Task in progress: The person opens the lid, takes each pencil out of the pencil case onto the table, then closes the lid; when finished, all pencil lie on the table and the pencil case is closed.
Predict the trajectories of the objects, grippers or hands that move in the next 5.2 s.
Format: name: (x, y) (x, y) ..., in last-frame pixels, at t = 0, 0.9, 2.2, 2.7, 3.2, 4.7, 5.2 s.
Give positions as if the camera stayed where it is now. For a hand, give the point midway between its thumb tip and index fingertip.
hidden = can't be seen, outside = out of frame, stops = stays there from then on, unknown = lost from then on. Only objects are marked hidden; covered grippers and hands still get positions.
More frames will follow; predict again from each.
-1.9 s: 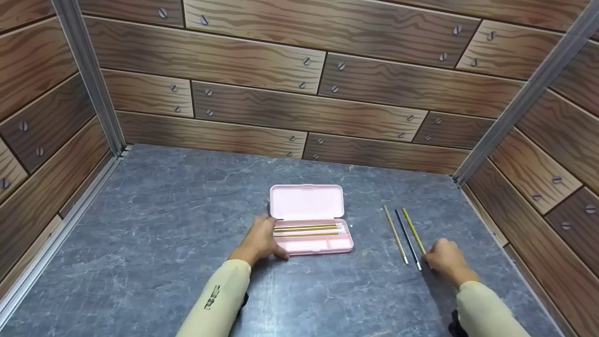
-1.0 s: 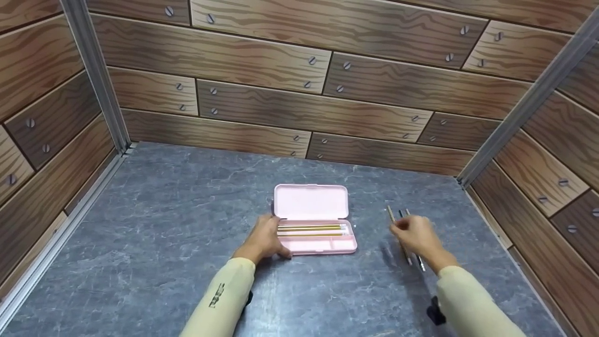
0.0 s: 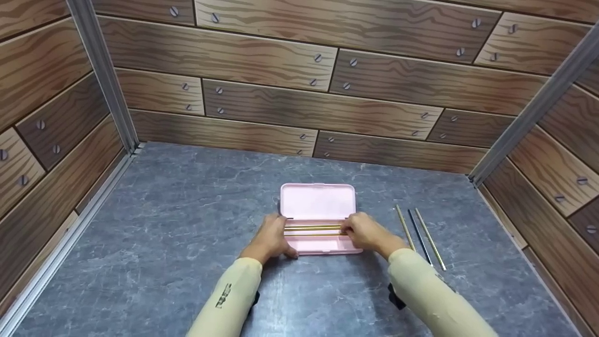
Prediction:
yellow pencil: (316, 235) (316, 235) (347, 220) (392, 209) (431, 217) hidden hidden
right hand: (352, 236) (351, 236) (381, 231) (421, 230) (453, 241) unknown

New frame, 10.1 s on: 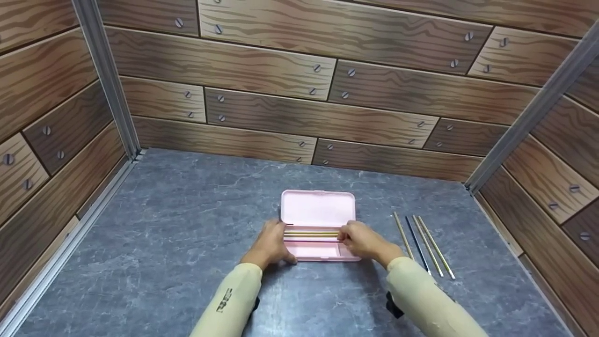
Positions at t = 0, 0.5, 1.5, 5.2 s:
pink pencil: (314, 241) (326, 235) (395, 232) hidden
right hand: (351, 244) (362, 240) (425, 248) unknown

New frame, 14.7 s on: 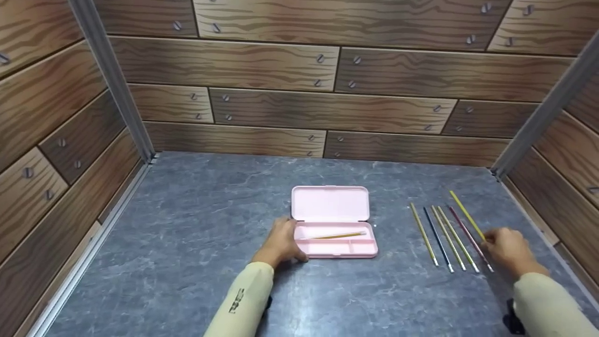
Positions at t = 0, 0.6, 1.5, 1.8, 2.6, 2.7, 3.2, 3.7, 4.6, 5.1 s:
yellow and black striped pencil: (472, 221) (479, 234) stops
right hand: (488, 244) (491, 255) (491, 256) (490, 256) (485, 247) (482, 244) (399, 219) (356, 236) (358, 237) (369, 230)

